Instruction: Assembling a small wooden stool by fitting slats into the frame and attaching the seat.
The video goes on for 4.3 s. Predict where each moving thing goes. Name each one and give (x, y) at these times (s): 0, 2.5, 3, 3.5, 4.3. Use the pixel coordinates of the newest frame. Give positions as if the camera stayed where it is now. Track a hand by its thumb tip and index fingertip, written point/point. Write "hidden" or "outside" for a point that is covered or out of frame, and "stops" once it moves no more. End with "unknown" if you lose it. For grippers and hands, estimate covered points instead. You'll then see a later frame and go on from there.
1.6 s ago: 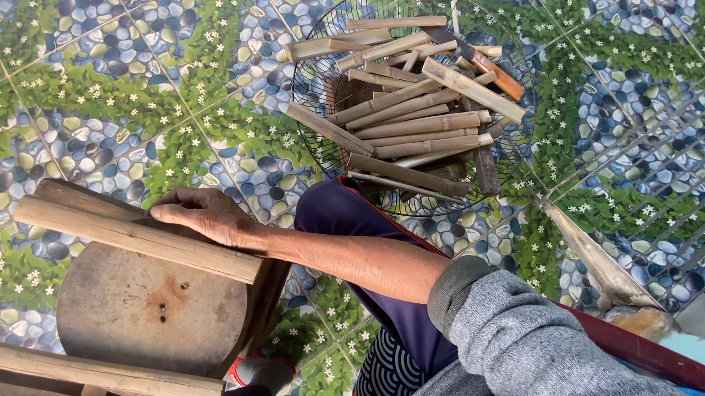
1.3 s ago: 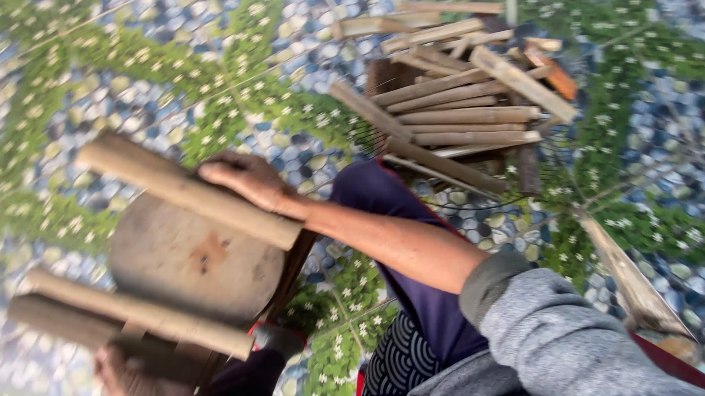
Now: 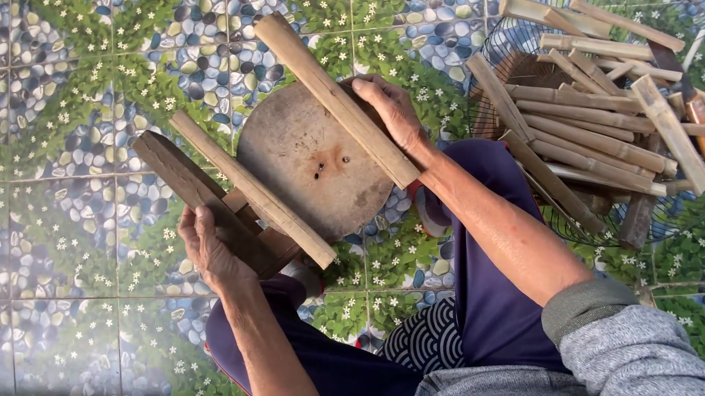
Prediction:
narrow bamboo slat: (252, 189) (252, 189) (252, 189) (255, 189) (275, 188)
wide pale bamboo slat: (336, 101) (336, 101) (336, 101) (313, 111) (307, 117)
left hand: (202, 210)/(192, 205) (256, 186)/(242, 172) (252, 188)/(219, 163) (277, 189)/(241, 157) (290, 193)/(246, 168)
right hand: (355, 79)/(346, 79) (347, 76)/(335, 81) (352, 76)/(339, 63) (302, 166)/(284, 115) (513, 130)/(525, 121)

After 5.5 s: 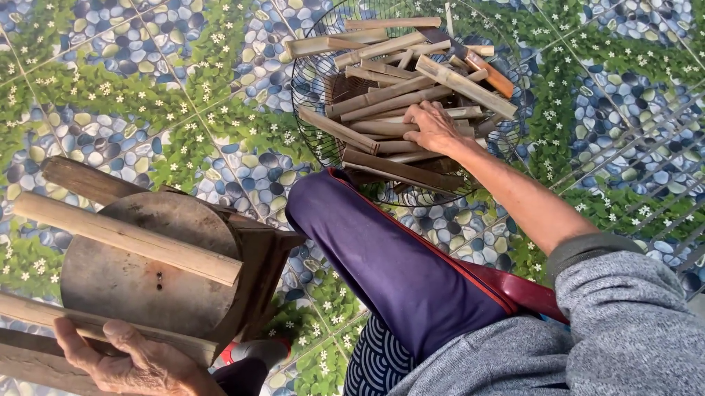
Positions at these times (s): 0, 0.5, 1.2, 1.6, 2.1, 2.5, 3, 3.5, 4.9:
narrow bamboo slat: (101, 329) (85, 326) (72, 343) (78, 344) (86, 337) (76, 345) (76, 345) (76, 345) outside
flat brownish bamboo slat: (413, 130) (417, 125) (331, 98) (123, 202) (106, 279) (94, 274) (88, 345) outside (119, 355)
left hand: (114, 322)/(53, 323) (95, 322)/(47, 317) (80, 337)/(33, 331) (108, 320)/(36, 330) (117, 315)/(40, 329) (67, 357)/outside outside outside (103, 357)/(113, 358)
right hand: (407, 136)/(408, 123) (416, 130)/(416, 115) (352, 122)/(346, 108) (155, 223)/(156, 200) (150, 273)/(139, 236) (139, 268)/(121, 236) (130, 321)/(102, 303) (171, 254)/(124, 231) (185, 245)/(211, 217)

